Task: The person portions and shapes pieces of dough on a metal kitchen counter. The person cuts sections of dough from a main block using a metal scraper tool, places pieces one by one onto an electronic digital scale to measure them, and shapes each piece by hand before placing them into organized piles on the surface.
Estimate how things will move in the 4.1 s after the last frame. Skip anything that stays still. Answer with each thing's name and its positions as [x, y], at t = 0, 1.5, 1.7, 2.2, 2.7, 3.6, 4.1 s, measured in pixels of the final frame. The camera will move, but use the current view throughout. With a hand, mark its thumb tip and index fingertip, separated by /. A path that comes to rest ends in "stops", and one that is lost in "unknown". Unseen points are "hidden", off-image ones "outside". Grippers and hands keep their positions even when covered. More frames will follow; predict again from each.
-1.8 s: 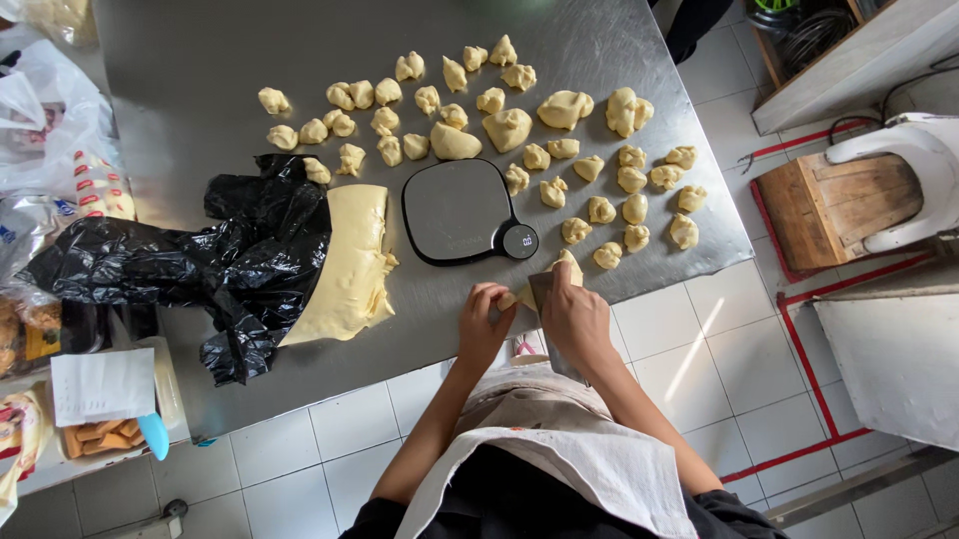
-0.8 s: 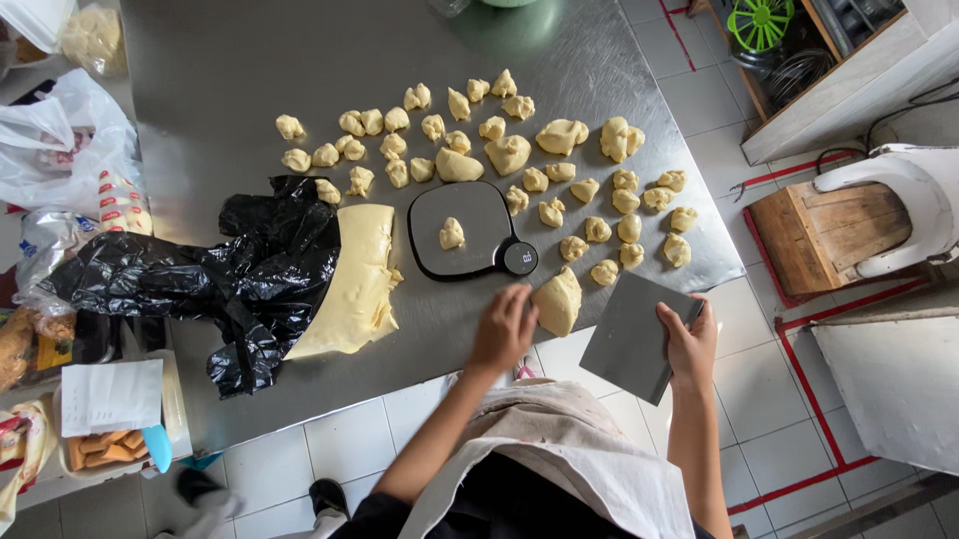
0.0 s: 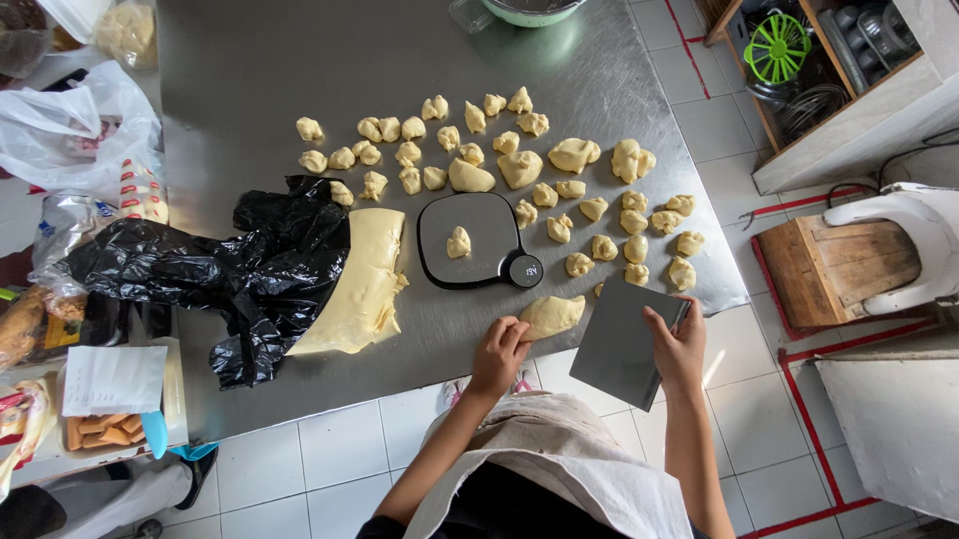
metal dough scraper: [628, 341] [495, 288] [482, 265] [616, 330] [627, 336] [488, 307] [505, 292]
large dough lump: [551, 316] [529, 332] [529, 332] [547, 317] [543, 333] stops
left hand: [528, 342]/[525, 322] [450, 268]/[446, 257] [448, 282]/[440, 268] [512, 339]/[510, 325] [507, 341]/[492, 329] [451, 275]/[447, 268] [471, 324]/[462, 312]
right hand: [647, 309]/[664, 300] [461, 236]/[456, 209] [484, 236]/[492, 209] [629, 291]/[645, 279] [639, 299]/[657, 288] [470, 261]/[476, 242] [504, 261]/[517, 233]

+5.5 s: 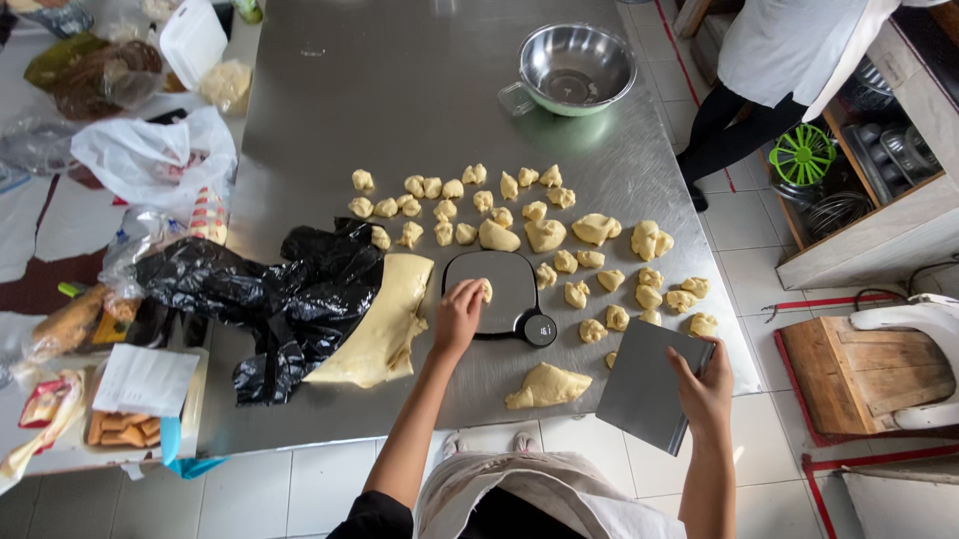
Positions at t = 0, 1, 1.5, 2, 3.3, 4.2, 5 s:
metal dough scraper: [653, 385] [668, 351] [542, 376] [540, 395] [588, 386] [538, 335] [497, 298]
large dough lump: [548, 386] [548, 386] [533, 366] [539, 358] [544, 362] hidden [537, 364]
small dough piece: [484, 289] [372, 151] stops
small dough piece: hidden hidden hidden hidden [482, 274] [492, 279] [463, 282]
left hand: [480, 290]/[481, 278] [429, 199]/[430, 198] [513, 374]/[512, 348] [506, 379]/[509, 358] [525, 359]/[522, 349] [485, 278]/[489, 274] [471, 291]/[463, 276]
right hand: [669, 349]/[689, 339] [691, 319]/[715, 313] [538, 343]/[547, 325] [525, 352]/[532, 336] [601, 353]/[618, 342] [546, 304]/[567, 289] [482, 263]/[491, 244]

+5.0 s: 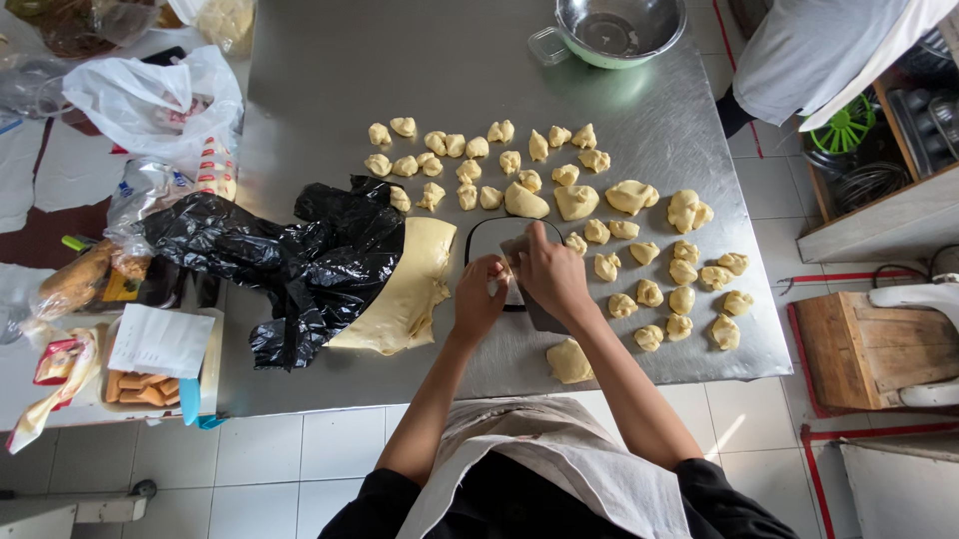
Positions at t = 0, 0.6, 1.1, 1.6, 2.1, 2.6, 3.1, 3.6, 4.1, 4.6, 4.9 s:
metal dough scraper: [535, 292] [548, 297] [664, 370] [667, 385] [597, 360] [524, 322] [591, 332] [659, 370] [667, 360] [581, 338] [524, 318]
large dough lump: [569, 361] [569, 361] [589, 347] [572, 368] [572, 368] [572, 368] [580, 361] [585, 356] [566, 361] stops
left hand: [505, 280]/[497, 263] [487, 306]/[481, 296] [552, 351]/[558, 337] [550, 344]/[545, 340] [481, 279]/[485, 253] [491, 282]/[488, 275] [537, 350]/[533, 344] [563, 355]/[556, 352] [509, 280]/[489, 261] [492, 279]/[485, 266] [490, 290]/[479, 270]
right hand: [521, 254]/[531, 234] [547, 259]/[566, 245] [686, 334]/[702, 326] [688, 349]/[705, 342] [605, 322]/[624, 308] [500, 263]/[509, 240] [605, 292]/[620, 280] [683, 334]/[700, 329] [693, 324]/[711, 317] [593, 299]/[609, 287] [492, 274]/[503, 259]

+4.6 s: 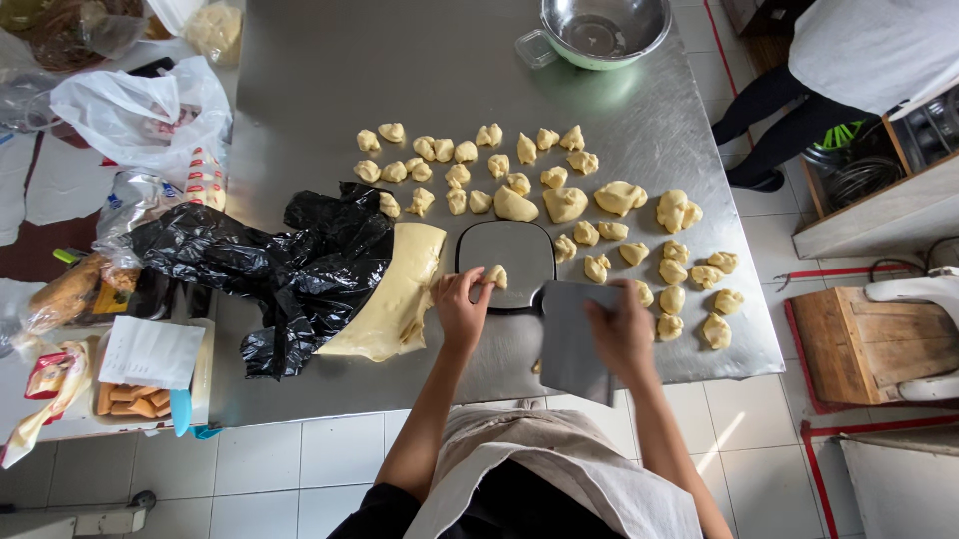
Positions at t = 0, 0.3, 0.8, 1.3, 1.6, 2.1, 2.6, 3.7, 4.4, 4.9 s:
metal dough scraper: [580, 340] [522, 321] [518, 294] [670, 367] [685, 373] [697, 357] [727, 370] [606, 375] [617, 357] [535, 379]
large dough lump: [565, 364] [565, 364] [565, 364] [587, 355] [589, 350] [589, 350] [589, 350] [578, 347] [587, 348] [587, 348]
small dough piece: [496, 277] [481, 280] [491, 276] [501, 271] [501, 271] [505, 265] [589, 127] [628, 156] stops
left hand: [489, 282]/[482, 269] [487, 294]/[476, 273] [486, 300]/[477, 292] [557, 361]/[557, 352] [554, 360]/[549, 353] [516, 281]/[501, 257] [565, 121]/[575, 108] [561, 355]/[567, 329] [522, 354]/[512, 326] [510, 356]/[506, 334]
right hand: [591, 301]/[607, 289] [489, 277]/[499, 262] [519, 260]/[534, 242] [696, 329]/[715, 323] [709, 336]/[730, 330] [725, 320]/[745, 314] [767, 337]/[786, 338] [614, 336]/[628, 319] [640, 326]/[660, 323] [534, 335]/[540, 322]

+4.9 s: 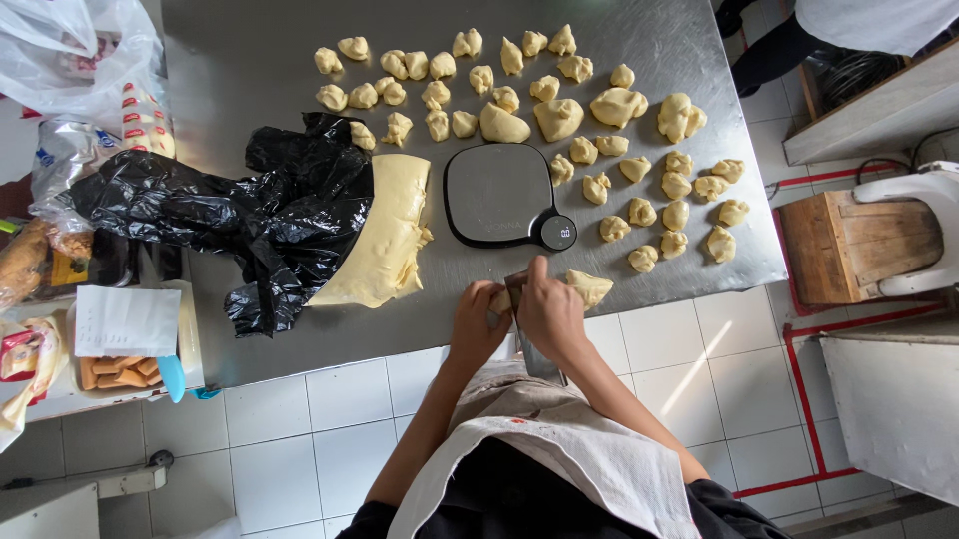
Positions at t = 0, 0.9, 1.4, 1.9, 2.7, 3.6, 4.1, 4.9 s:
metal dough scraper: [535, 332] [645, 325] [646, 318] [592, 320] [536, 330] [703, 321] [668, 321] [558, 314]
medium dough chunk: [526, 296] [523, 304] [547, 285] [539, 285] hidden [558, 288] [558, 288] [521, 287]
small dough piece: [499, 301] [498, 197] [498, 197] [498, 197] [498, 197] [620, 42] [638, 58] [638, 58]
left hand: [508, 311]/[501, 289] [545, 333]/[504, 307] [528, 298]/[526, 284] [518, 298]/[513, 294] [493, 283]/[489, 278] [584, 23]/[597, 34] [554, 257]/[543, 253] [521, 298]/[519, 279]
right hand: [530, 288]/[536, 274] [668, 287]/[688, 281] [672, 278]/[688, 275] [604, 281]/[621, 267] [530, 286]/[540, 269] [732, 286]/[753, 284] [688, 282]/[708, 270] [549, 275]/[563, 260]

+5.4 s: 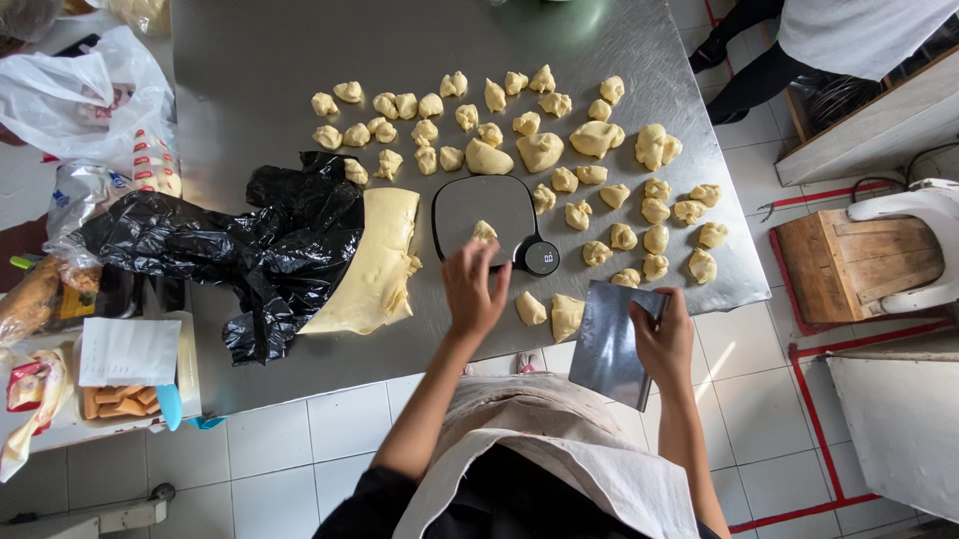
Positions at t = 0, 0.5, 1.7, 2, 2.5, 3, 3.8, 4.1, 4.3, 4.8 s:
metal dough scraper: [616, 343] [594, 351] [526, 359] [523, 352] [582, 355] [595, 355] [558, 361] [526, 364] [522, 361] [582, 327]
medium dough chunk: [530, 308] [527, 314] hidden hidden [506, 316] [514, 315] [512, 324] [491, 323] [498, 321] [514, 316]
left hand: [506, 265]/[494, 246] [519, 315]/[513, 305] [497, 321]/[490, 309] [496, 323]/[492, 314] [500, 278]/[478, 256] [507, 324]/[501, 305] [498, 327]/[498, 320] [497, 324]/[487, 318] [492, 329]/[485, 325] [492, 239]/[487, 235]
right hand: [631, 305]/[649, 297] [605, 312]/[623, 300] [520, 316]/[530, 301] [514, 310]/[520, 298] [595, 314]/[613, 299] [605, 312]/[620, 295] [560, 321]/[572, 303] [525, 319]/[531, 301] [514, 315]/[518, 301] [598, 286]/[616, 273]

